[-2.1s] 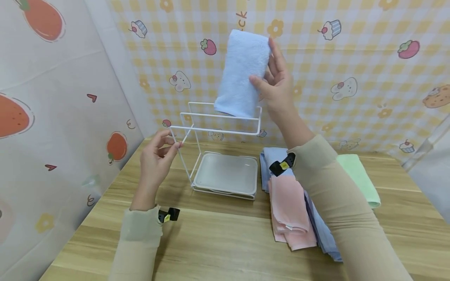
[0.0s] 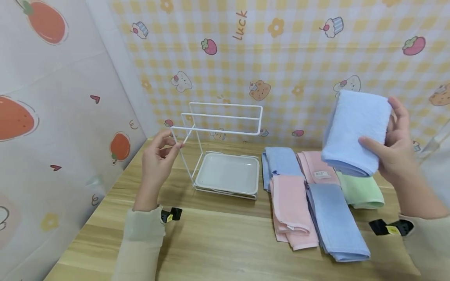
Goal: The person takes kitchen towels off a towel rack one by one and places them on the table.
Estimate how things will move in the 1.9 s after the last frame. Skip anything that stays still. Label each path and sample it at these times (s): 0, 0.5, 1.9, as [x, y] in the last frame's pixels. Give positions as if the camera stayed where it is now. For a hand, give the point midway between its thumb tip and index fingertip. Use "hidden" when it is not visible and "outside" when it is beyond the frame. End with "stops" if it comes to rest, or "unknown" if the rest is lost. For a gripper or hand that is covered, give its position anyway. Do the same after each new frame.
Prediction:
folded light blue towel: [356, 133] [377, 170] [379, 223]
right hand: [375, 119] [394, 156] [378, 208]

